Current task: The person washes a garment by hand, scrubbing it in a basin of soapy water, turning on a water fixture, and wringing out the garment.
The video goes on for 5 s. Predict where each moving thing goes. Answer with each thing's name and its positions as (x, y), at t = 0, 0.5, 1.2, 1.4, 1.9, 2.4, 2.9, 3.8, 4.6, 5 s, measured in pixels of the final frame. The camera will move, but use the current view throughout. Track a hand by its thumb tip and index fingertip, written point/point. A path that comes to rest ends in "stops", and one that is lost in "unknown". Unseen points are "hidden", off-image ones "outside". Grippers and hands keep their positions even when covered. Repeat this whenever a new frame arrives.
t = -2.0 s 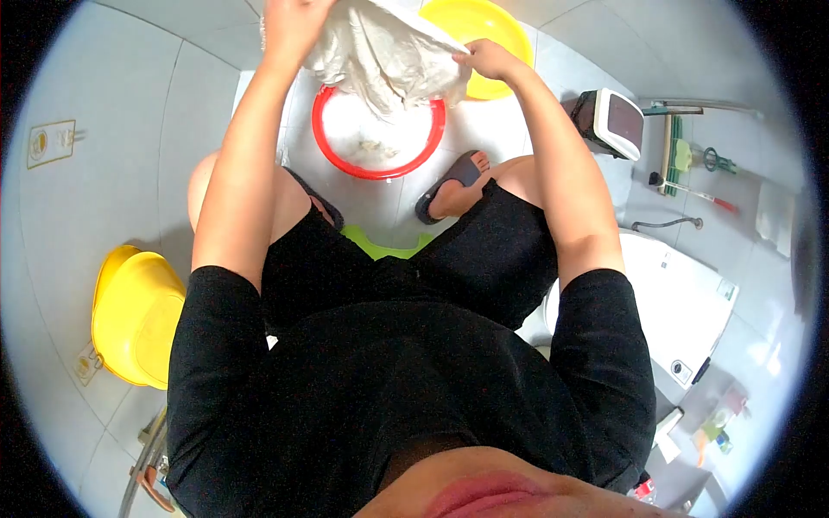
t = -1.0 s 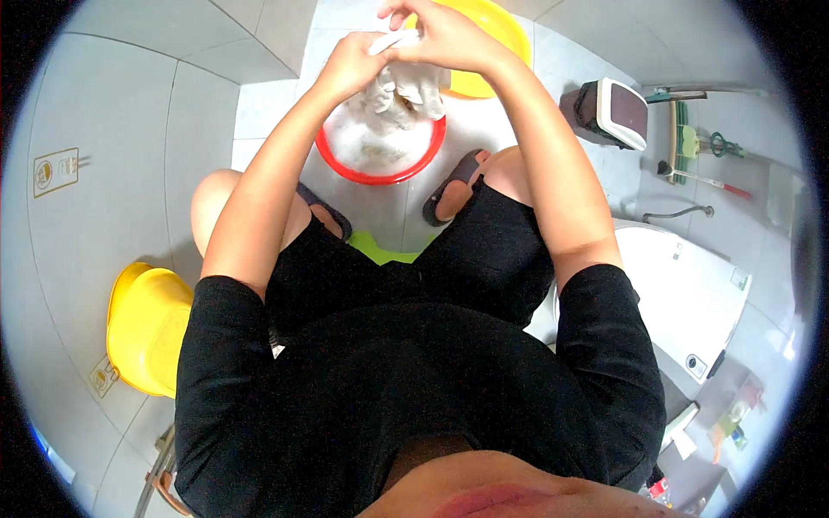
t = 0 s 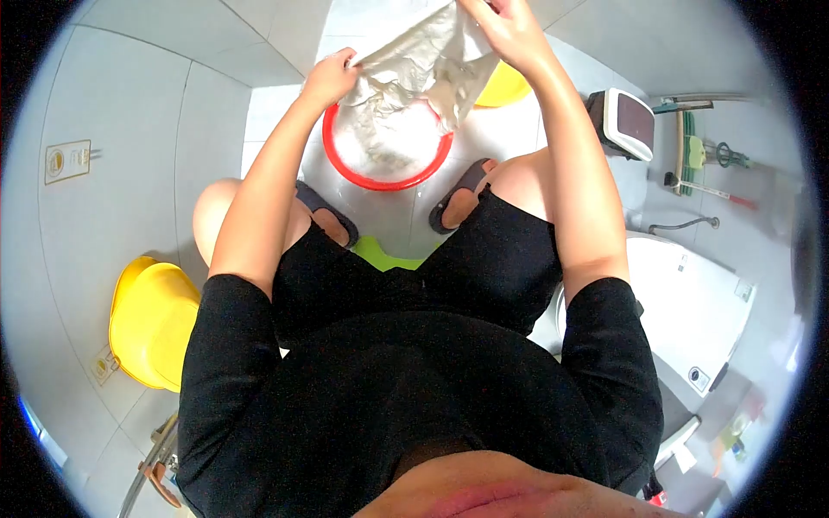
wet white garment: (414, 78) (407, 94) (420, 88) (412, 90) (407, 81) (388, 97) (407, 79) (393, 95) (402, 109) (395, 119)
left hand: (363, 65)/(358, 60) (403, 60)/(400, 41) (359, 77)/(363, 59) (370, 109)/(383, 87) (314, 34)/(315, 30) (377, 29)/(387, 25) (376, 49)/(382, 54) (390, 68)/(393, 42) (381, 19)/(399, 22) (379, 17)/(390, 24)
right hand: outside (405, 73)/(405, 58) (431, 61)/(423, 52) (432, 55)/(424, 46) (449, 54)/(443, 46) (365, 89)/(374, 51) outside (390, 65)/(389, 41) (392, 18)/(388, 31) (388, 18)/(392, 28)

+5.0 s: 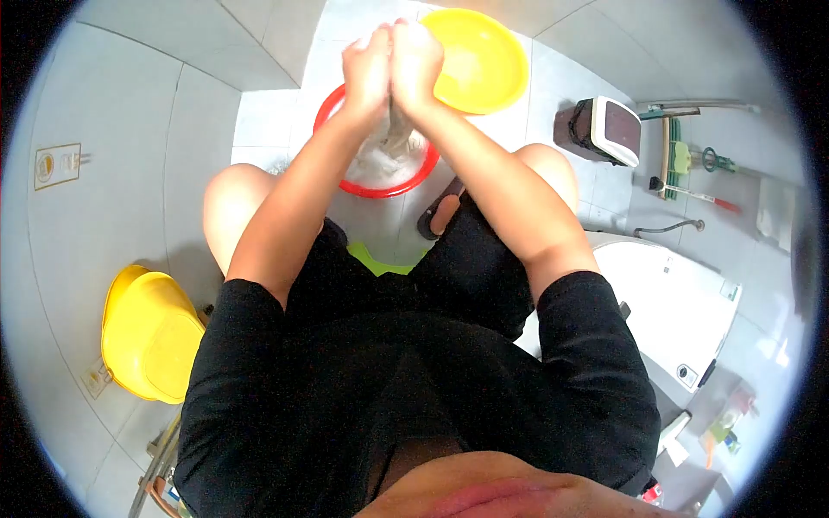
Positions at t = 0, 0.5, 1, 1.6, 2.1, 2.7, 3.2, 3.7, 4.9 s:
wet white garment: (392, 129) (392, 124) (368, 129) (366, 134) (382, 118) (383, 120) (384, 117) (372, 126) (369, 132)
left hand: (380, 27)/(390, 33) (389, 35)/(397, 46) (365, 22)/(387, 35) (357, 26)/(386, 38) (388, 27)/(395, 32) (378, 29)/(385, 37) (375, 23)/(389, 32) (367, 20)/(380, 28) (353, 24)/(370, 30)
right hand: (390, 28)/(393, 38) (386, 25)/(391, 32) (356, 43)/(365, 49) (349, 49)/(359, 60) (389, 22)/(390, 32) (382, 22)/(385, 32) (386, 16)/(391, 26) (361, 36)/(367, 47) (362, 34)/(369, 50)

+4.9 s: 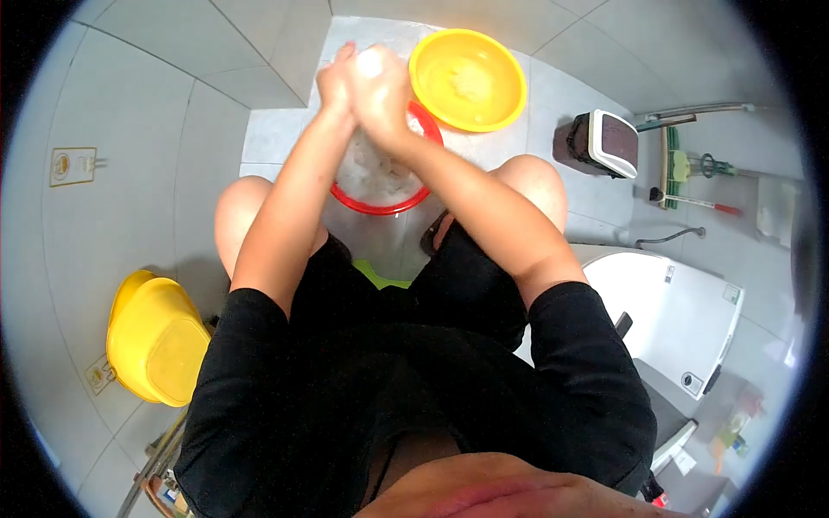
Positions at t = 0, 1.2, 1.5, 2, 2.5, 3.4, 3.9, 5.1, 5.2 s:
wet white garment: (370, 149) (389, 142) (392, 141) (370, 144) (382, 140) (388, 121) (374, 130) (377, 113) (382, 112)
left hand: (355, 46)/(371, 52) (381, 51)/(391, 55) (381, 47)/(394, 57) (355, 44)/(373, 50) (373, 48)/(385, 52) (370, 48)/(391, 49) (340, 39)/(352, 48) (367, 89)/(371, 59) (366, 94)/(366, 65)
right hand: (362, 57)/(369, 71) (386, 43)/(388, 57) (390, 37)/(394, 53) (342, 64)/(357, 78) (372, 49)/(377, 55) (371, 37)/(375, 39) (316, 89)/(329, 90) (377, 78)/(377, 66) (373, 70)/(373, 64)

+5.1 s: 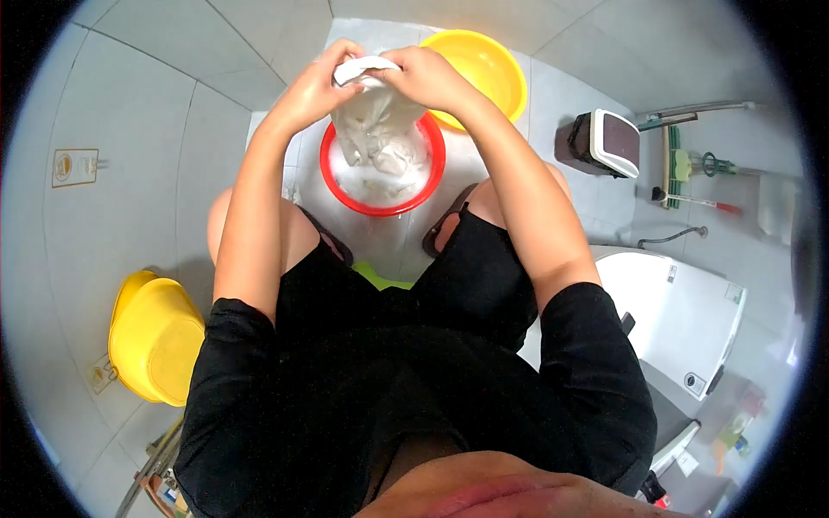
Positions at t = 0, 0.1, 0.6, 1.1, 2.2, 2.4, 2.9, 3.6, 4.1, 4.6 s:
wet white garment: (376, 114) (381, 112) (396, 102) (384, 106) (386, 135) (380, 138) (387, 123) (378, 142) (378, 147) (388, 146)
left hand: (365, 90)/(370, 60) (366, 95)/(365, 66) (344, 111)/(331, 97) (363, 65)/(375, 64) (377, 42)/(390, 51) (357, 40)/(376, 42) (378, 46)/(386, 53) (360, 46)/(372, 56) (365, 50)/(375, 58) (372, 54)/(391, 59)
right hand: (376, 79)/(376, 66) (372, 71)/(371, 65) (429, 22)/(421, 25) (406, 29)/(388, 36) (380, 43)/(381, 58) (364, 40)/(366, 55) (397, 32)/(400, 39) (360, 52)/(369, 59) (371, 54)/(378, 64) (378, 42)/(382, 51)

